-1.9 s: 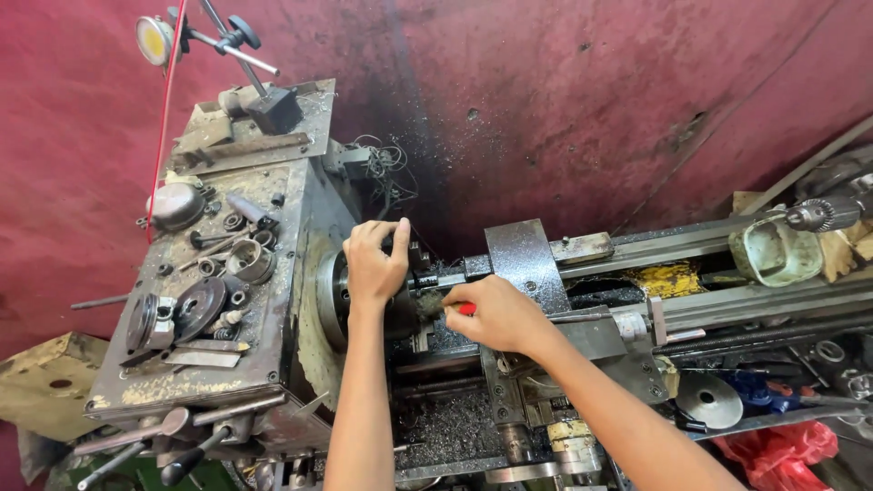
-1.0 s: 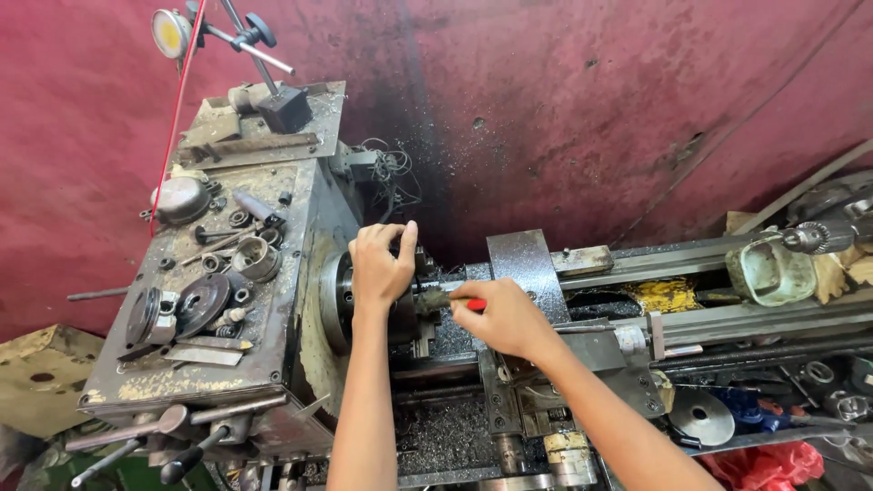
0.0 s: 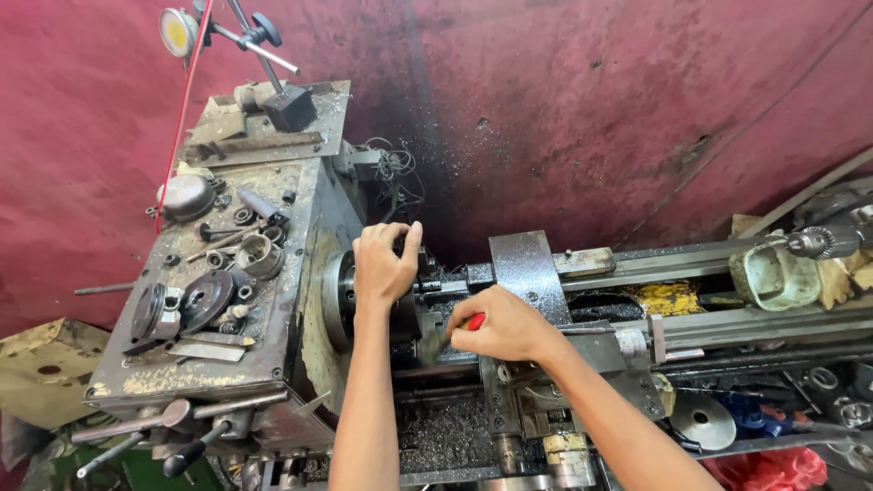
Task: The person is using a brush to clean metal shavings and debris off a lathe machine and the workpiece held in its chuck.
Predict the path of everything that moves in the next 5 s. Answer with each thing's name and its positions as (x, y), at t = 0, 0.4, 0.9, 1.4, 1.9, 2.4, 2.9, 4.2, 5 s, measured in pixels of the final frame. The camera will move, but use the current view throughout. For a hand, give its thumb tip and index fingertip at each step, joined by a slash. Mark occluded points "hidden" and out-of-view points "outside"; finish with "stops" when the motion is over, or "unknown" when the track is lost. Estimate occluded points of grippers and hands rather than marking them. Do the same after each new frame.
small brush with red-tipped handle: (447, 337) (448, 310) (450, 336) (457, 299) (453, 301) (473, 292) (456, 293) (454, 293) (458, 285)
left hand: (420, 227)/(414, 238) (420, 227)/(414, 238) (420, 227)/(414, 239) (416, 230)/(413, 240) (408, 257)/(414, 250) (428, 331)/(414, 303) (446, 385)/(425, 358) (403, 231)/(415, 234) (395, 232)/(413, 227)
right hand: (453, 338)/(446, 340) (453, 321)/(447, 312) (458, 335)/(441, 339) (457, 309)/(452, 299) (458, 317)/(450, 302) (470, 279)/(473, 305) (454, 297)/(450, 292) (455, 304)/(446, 291) (463, 298)/(450, 285)

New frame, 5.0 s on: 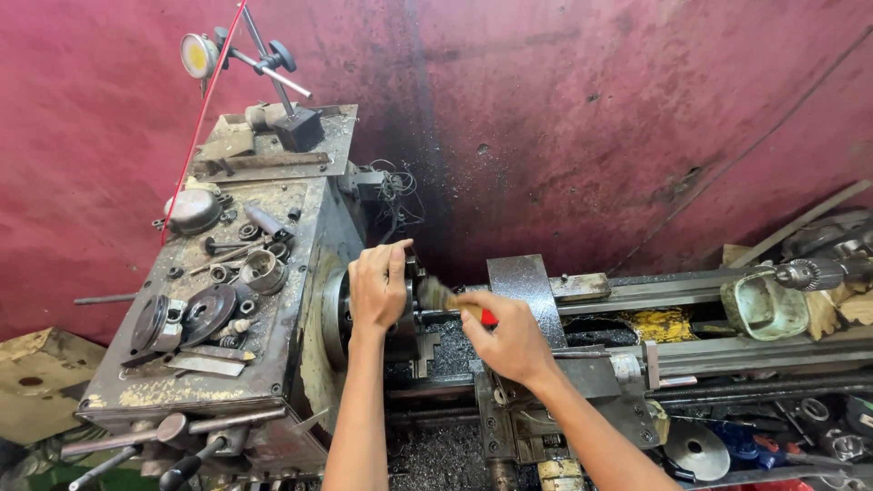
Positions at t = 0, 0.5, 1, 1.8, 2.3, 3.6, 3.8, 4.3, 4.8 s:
small brush with red-tipped handle: (457, 303) (457, 293) (465, 288) (452, 313) (452, 328) (452, 310) (453, 336) (450, 344) (450, 344)
right hand: (461, 316)/(449, 303) (470, 308)/(457, 293) (476, 302)/(465, 290) (460, 321)/(449, 314) (458, 335)/(449, 327) (460, 317)/(449, 310) (457, 340)/(451, 335) (455, 343)/(449, 342) (454, 342)/(450, 344)

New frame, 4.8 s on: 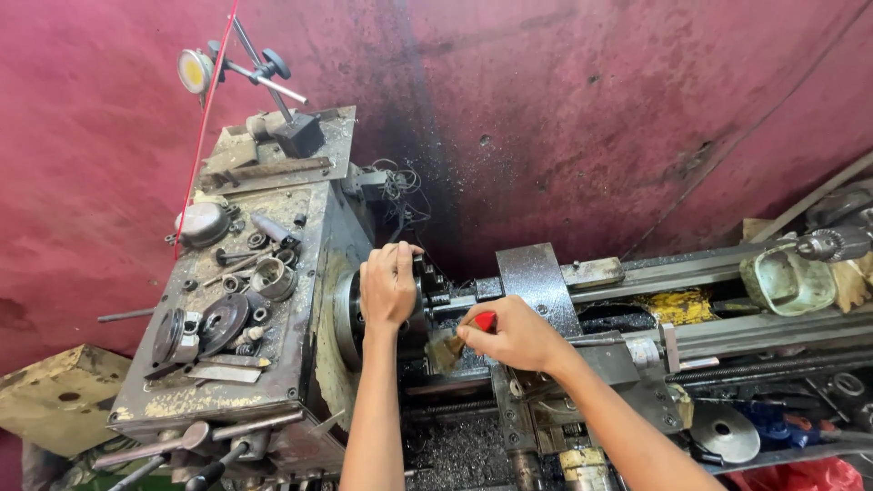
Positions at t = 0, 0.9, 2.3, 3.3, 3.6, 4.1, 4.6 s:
small brush with red-tipped handle: (460, 340) (466, 322) (471, 296) (445, 286) (436, 317) (443, 350) (442, 385)
left hand: (404, 245)/(423, 258) (417, 253)/(420, 261) (443, 379)/(433, 363) (346, 221)/(393, 217) (335, 227)/(392, 217) (371, 230)/(408, 231) (392, 232)/(417, 240)
right hand: (463, 337)/(460, 339) (466, 320)/(468, 323) (471, 290)/(468, 296) (452, 310)/(440, 291) (444, 343)/(425, 310) (443, 370)/(437, 347) (446, 408)/(441, 388)

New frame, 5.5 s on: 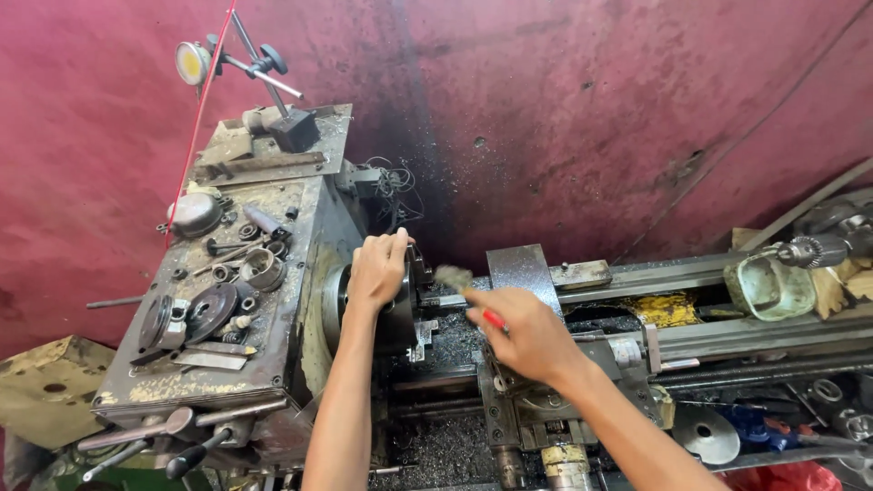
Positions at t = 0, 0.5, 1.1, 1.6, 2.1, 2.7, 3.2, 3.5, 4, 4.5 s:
small brush with red-tipped handle: (469, 296) (465, 302) (445, 318) (462, 298) (449, 342) (448, 346) (450, 355) (452, 313) (453, 319) (456, 325)
left hand: (404, 230)/(416, 247) (405, 244)/(415, 249) (413, 274)/(411, 255) stops
right hand: (470, 314)/(461, 296) (468, 310)/(466, 305) (449, 320)/(447, 328) (467, 303)/(462, 311) (456, 330)/(454, 344) (455, 334)/(453, 350) (455, 341)/(448, 347) (457, 311)/(455, 318) (457, 308)/(454, 319) (457, 324)/(461, 334)

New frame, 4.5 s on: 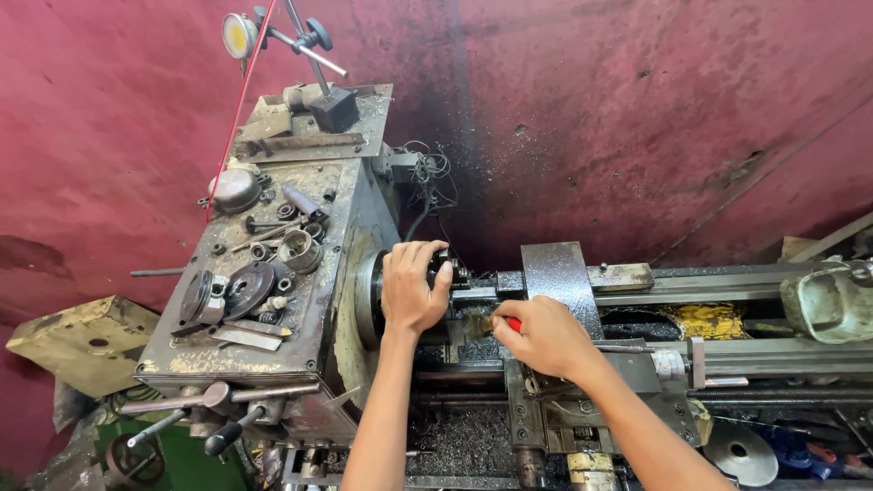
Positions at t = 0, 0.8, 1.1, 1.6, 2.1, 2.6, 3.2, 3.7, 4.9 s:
small brush with red-tipped handle: (491, 323) (483, 336) (492, 314) (490, 313) (486, 334) (480, 342) (483, 342) (489, 341) (493, 316)
right hand: (493, 322)/(495, 332) (493, 328)/(485, 333) (493, 314)/(491, 320) (495, 314)/(490, 315) (493, 320)/(489, 328) (488, 329)/(484, 338) (492, 328)/(485, 336) (497, 328)/(491, 337) (503, 302)/(498, 311)

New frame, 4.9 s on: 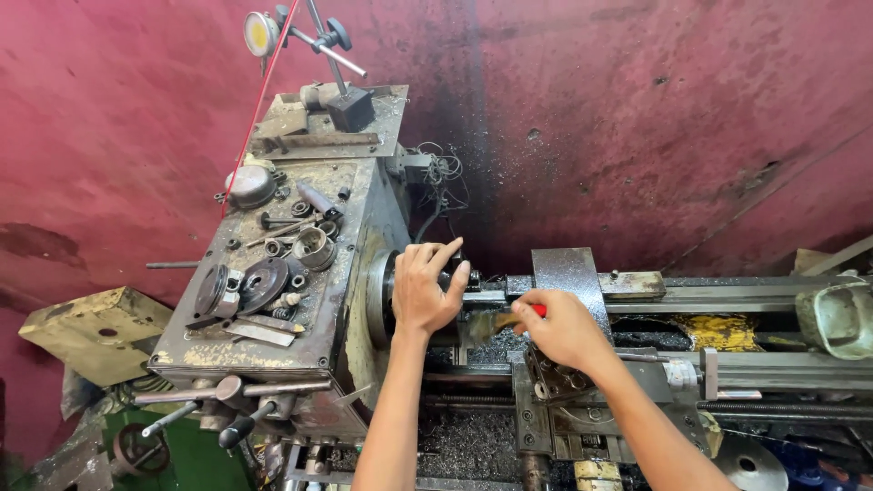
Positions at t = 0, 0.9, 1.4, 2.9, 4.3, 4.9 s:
right hand: (516, 306)/(509, 315) (520, 301)/(520, 303) (514, 304)/(510, 305) (507, 318)/(499, 309) (507, 314)/(503, 304) (501, 330)/(496, 319)

